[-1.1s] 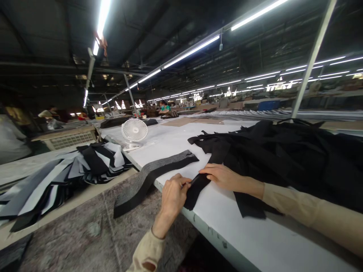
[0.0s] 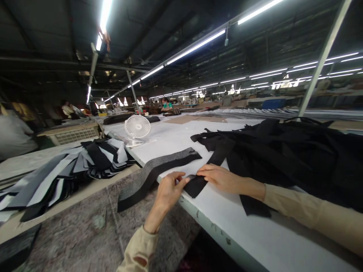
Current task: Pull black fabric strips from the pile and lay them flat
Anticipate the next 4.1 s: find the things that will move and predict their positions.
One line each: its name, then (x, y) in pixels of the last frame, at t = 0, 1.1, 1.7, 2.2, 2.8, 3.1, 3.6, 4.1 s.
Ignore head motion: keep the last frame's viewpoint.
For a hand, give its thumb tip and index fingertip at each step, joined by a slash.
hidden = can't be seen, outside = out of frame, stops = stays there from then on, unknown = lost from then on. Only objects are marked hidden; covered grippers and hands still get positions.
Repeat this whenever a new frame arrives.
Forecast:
black fabric strip: (211, 165) (210, 164) (209, 164) (210, 164) (210, 165) (209, 164) (199, 198) (223, 198)
left hand: (187, 176)/(187, 175) (184, 180)/(188, 182) (180, 188)/(183, 189) (178, 187)/(182, 187) (179, 192)/(182, 195) (172, 192)/(177, 193) (192, 200)/(197, 192) (223, 225)/(227, 209)
right hand: (206, 177)/(196, 176) (199, 180)/(188, 182) (199, 181)/(188, 182) (205, 181)/(186, 186) (205, 181)/(186, 186) (207, 182)/(183, 190) (200, 177)/(192, 180) (207, 166)/(202, 162)

